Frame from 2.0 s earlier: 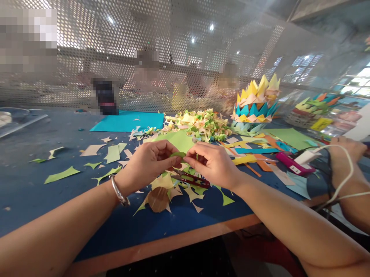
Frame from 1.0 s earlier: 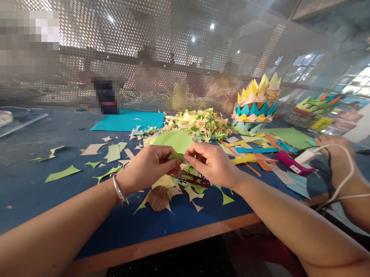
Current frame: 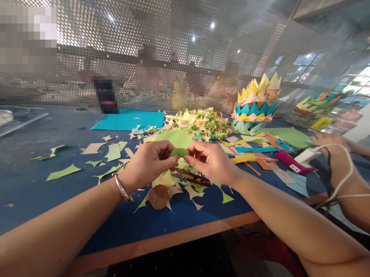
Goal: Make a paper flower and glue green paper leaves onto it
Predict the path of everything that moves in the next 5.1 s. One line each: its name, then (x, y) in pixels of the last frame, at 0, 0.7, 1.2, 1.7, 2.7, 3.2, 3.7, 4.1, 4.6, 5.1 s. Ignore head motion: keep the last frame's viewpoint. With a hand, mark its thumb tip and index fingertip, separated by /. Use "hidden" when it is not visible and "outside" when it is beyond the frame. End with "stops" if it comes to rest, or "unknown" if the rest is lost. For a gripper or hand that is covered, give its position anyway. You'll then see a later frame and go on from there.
small green paper leaf: (179, 152) (184, 152) (182, 162) (181, 158) (182, 153) (182, 156) (179, 157) (179, 156) (180, 153) (183, 155)
left hand: (180, 159)/(174, 163) (173, 159)/(170, 162) (182, 166)/(182, 166) (178, 156)/(172, 152) (185, 161)/(185, 160) (181, 161)/(182, 163) (185, 163)/(183, 165) (186, 161)/(181, 169) (185, 159)/(182, 163) (185, 158)/(183, 167)
right hand: (184, 161)/(190, 162) (190, 159)/(196, 160) (187, 169)/(192, 169) (188, 159)/(183, 159) (185, 158)/(189, 159) (182, 158)/(189, 159) (183, 159)/(187, 160) (184, 158)/(188, 160) (184, 156)/(191, 159) (183, 157)/(191, 159)

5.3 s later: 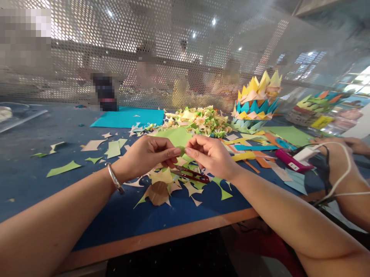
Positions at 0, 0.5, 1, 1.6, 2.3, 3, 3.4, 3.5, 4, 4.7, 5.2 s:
small green paper leaf: (180, 151) (155, 155) (153, 157) (168, 177) stops
left hand: (182, 152)/(175, 162) (159, 159)/(156, 157) (153, 154)/(155, 154) (174, 149)/(171, 146) (184, 157)/(181, 150) (179, 160)/(176, 164) (182, 156)/(177, 164) (181, 156)/(178, 163) (173, 159)/(172, 160) (179, 154)/(175, 155) (176, 149)/(174, 149)
right hand: (183, 152)/(190, 155) (181, 164)/(186, 166) (180, 166)/(184, 170) (181, 159)/(180, 158) (182, 156)/(187, 159) (182, 158)/(186, 160) (182, 158)/(187, 160) (183, 158)/(187, 159) (184, 161)/(188, 161) (185, 159)/(185, 160) (182, 156)/(179, 157)

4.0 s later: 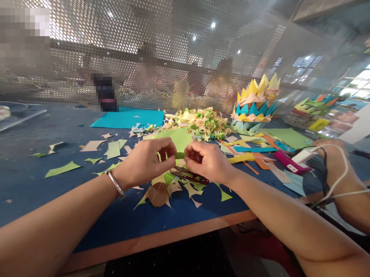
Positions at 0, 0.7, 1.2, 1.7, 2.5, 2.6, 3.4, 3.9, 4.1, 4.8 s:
small green paper leaf: (180, 155) (179, 153) (178, 154) (175, 148) (181, 148) (181, 148) (183, 152) (181, 153) stops
left hand: (173, 160)/(173, 161) (179, 155)/(175, 156) (177, 150)/(175, 150) (176, 150)/(178, 149) (184, 149)/(185, 155) (183, 149)/(186, 156) (182, 160)/(185, 162) (179, 160)/(182, 163) (181, 160)/(182, 162) (184, 159)/(178, 166)
right hand: (184, 162)/(188, 162) (186, 160)/(186, 161) (182, 157)/(179, 158) (181, 156)/(178, 156) (184, 155)/(186, 155) (184, 155)/(186, 155) (184, 156)/(188, 156) (182, 157)/(184, 156) stops

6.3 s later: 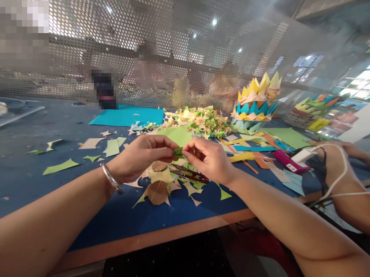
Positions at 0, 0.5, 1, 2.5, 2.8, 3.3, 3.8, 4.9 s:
small green paper leaf: (178, 153) (177, 152) (178, 155) (178, 153) (177, 151) (161, 139) (160, 138) (171, 145)
small green paper leaf: (179, 150) (177, 148) (179, 149) (179, 148) (178, 147) (162, 134) (161, 133) (172, 140)
blue hot glue gun: hidden hidden hidden hidden hidden (218, 160) (219, 158) (225, 139)
left hand: (177, 153)/(178, 152) (176, 152)/(175, 147) (176, 153)/(177, 142) (179, 152)/(174, 139) (176, 150)/(171, 140) (163, 138)/(157, 136) (161, 137)/(157, 134) (171, 145)/(167, 141)
right hand: (184, 154)/(186, 157) (182, 156)/(183, 155) (183, 153)/(185, 155) (182, 152)/(188, 155) (184, 150)/(188, 153) (204, 146)/(209, 149) (214, 160)/(225, 162) (223, 149)/(225, 152)

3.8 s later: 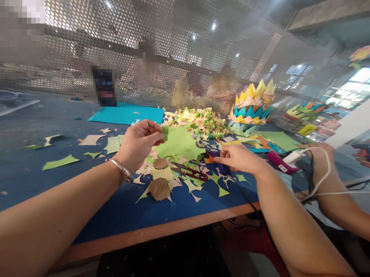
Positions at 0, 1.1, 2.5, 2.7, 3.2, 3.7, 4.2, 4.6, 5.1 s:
small green paper leaf: (164, 136) (175, 143) (180, 147) (180, 146) (180, 146) (179, 146) (176, 144) (178, 146) (179, 151)
small green paper leaf: (165, 132) (175, 139) (181, 144) (181, 143) (181, 143) (180, 142) (171, 139) (169, 141) (171, 143)
blue hot glue gun: (217, 158) (226, 139) (214, 151) (214, 151) (214, 151) (216, 150) (218, 152) (215, 157) hidden
left hand: (164, 135)/(161, 133) (173, 144)/(170, 140) (180, 149)/(177, 145) (180, 149)/(177, 146) (180, 149)/(177, 145) (179, 148)/(175, 143) (176, 146)/(171, 138) (178, 148)/(172, 141) (180, 154)/(176, 147)
right hand: (212, 159)/(223, 162) (224, 149)/(224, 151) (211, 163)/(222, 173) (211, 163)/(221, 173) (211, 163)/(222, 173) (213, 163)/(222, 173) (212, 160)/(222, 166) (214, 158)/(228, 166) (185, 149)/(187, 153)

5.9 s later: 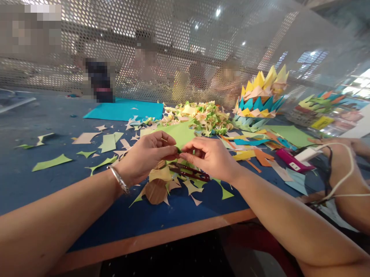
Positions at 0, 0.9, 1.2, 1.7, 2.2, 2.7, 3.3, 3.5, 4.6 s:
small green paper leaf: (179, 152) (181, 149) (181, 150) (181, 147) (181, 148) (181, 147) (182, 148) (182, 147) (174, 143)
small green paper leaf: (172, 145) (173, 159) (173, 159) (173, 159) hidden hidden hidden hidden hidden
left hand: (180, 148)/(174, 145) (181, 147)/(177, 141) (182, 146)/(176, 137) (182, 147)/(178, 135) (182, 145)/(174, 138) (183, 145)/(174, 137) (185, 147)/(175, 142) (183, 145)/(176, 142) (175, 140)/(169, 138)
right hand: (180, 155)/(184, 158) (185, 150)/(189, 157) (182, 152)/(186, 156) (186, 150)/(190, 156) (187, 150)/(191, 156) (185, 151)/(190, 157) (186, 150)/(190, 157) (186, 149)/(191, 156) (186, 173)/(189, 169)

